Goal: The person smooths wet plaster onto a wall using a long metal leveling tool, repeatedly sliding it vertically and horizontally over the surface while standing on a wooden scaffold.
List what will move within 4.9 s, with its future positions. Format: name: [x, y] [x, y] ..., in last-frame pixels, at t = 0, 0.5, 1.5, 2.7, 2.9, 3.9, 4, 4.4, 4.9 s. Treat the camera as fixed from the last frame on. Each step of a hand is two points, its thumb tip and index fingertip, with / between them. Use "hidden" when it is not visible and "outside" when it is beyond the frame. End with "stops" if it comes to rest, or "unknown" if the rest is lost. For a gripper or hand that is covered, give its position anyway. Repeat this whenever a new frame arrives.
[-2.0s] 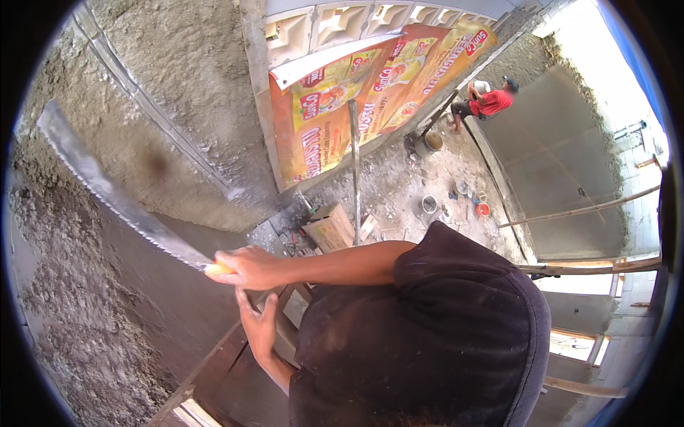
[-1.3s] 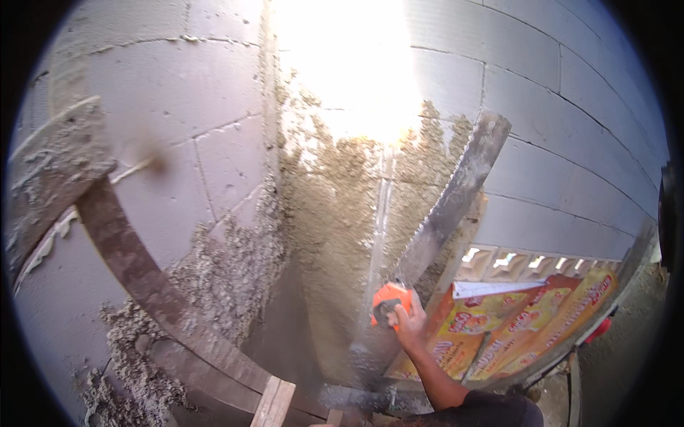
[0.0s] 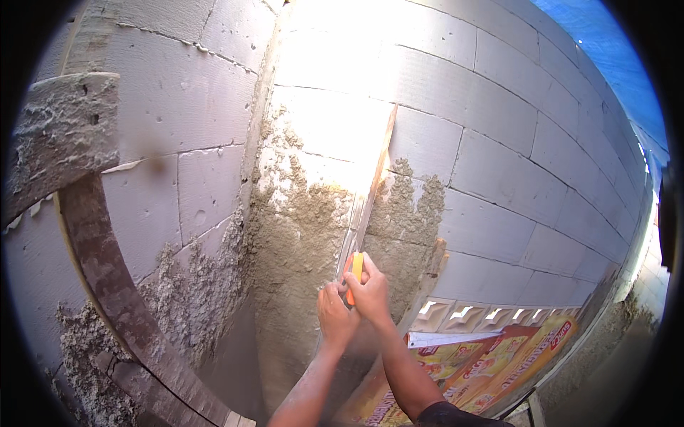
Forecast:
hand saw with orange handle: [369, 208] [364, 219] [358, 223] [350, 257] [350, 286] [362, 228] [377, 199] [355, 289] [356, 240]
left hand: [361, 299]/[342, 287] [364, 286]/[356, 297] [362, 282]/[355, 295] [353, 318]/[349, 329] [354, 342]/[350, 352] [368, 299]/[364, 312] [375, 273]/[370, 287] [363, 342]/[359, 352] [360, 302]/[357, 314]
right hand: [349, 273]/[360, 253] [372, 153]/[385, 152] [368, 159]/[370, 162] [359, 191]/[360, 194] [361, 221]/[359, 219] [377, 161]/[375, 167] [380, 138]/[379, 143] [363, 219]/[364, 222] [365, 178]/[366, 182]

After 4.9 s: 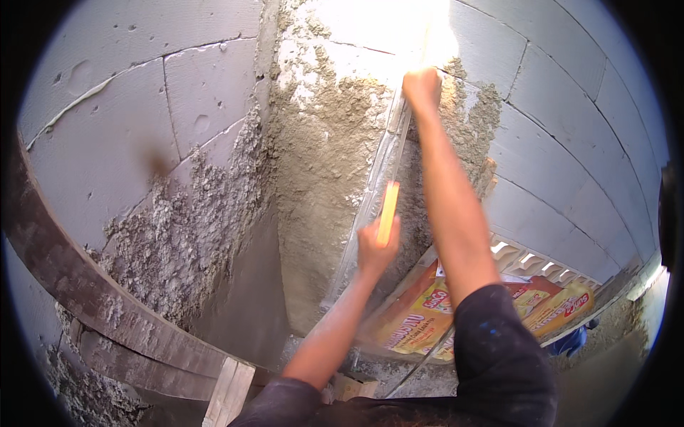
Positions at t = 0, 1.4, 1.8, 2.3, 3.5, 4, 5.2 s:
hand saw with orange handle: [401, 144] [400, 127] [382, 144] [400, 103] [372, 213] [392, 116] [366, 242]
left hand: [399, 220]/[394, 234] [385, 211]/[379, 228] [369, 218]/[364, 231] [379, 195]/[373, 210] [363, 281]/[359, 290] [377, 197]/[373, 210] [355, 306]/[352, 313]
right hand: [415, 75]/[416, 80] [409, 49]/[405, 58] [399, 71]/[399, 76] [405, 36]/[405, 43] [385, 135]/[384, 139] [400, 46]/[399, 51] [379, 168]/[377, 170]

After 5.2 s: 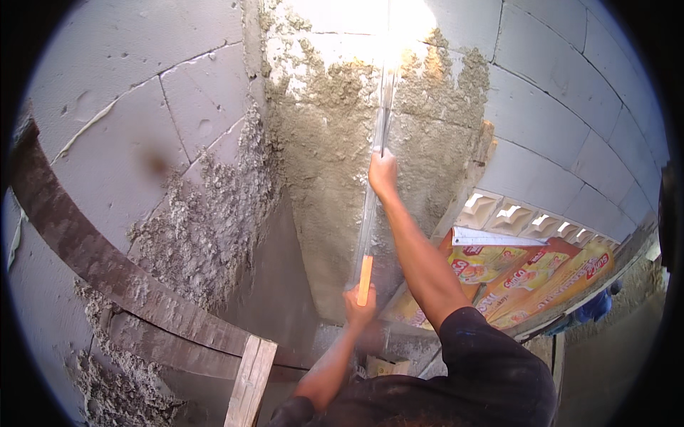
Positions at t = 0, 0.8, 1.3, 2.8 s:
hand saw with orange handle: [373, 219] [373, 206] [385, 139] [293, 217]
left hand: [372, 282]/[369, 290] [383, 275]/[379, 282] [389, 211]/[386, 222] unknown
right hand: [375, 146]/[374, 148] [376, 130]/[374, 137] [390, 63]/[389, 72] [295, 248]/[285, 235]

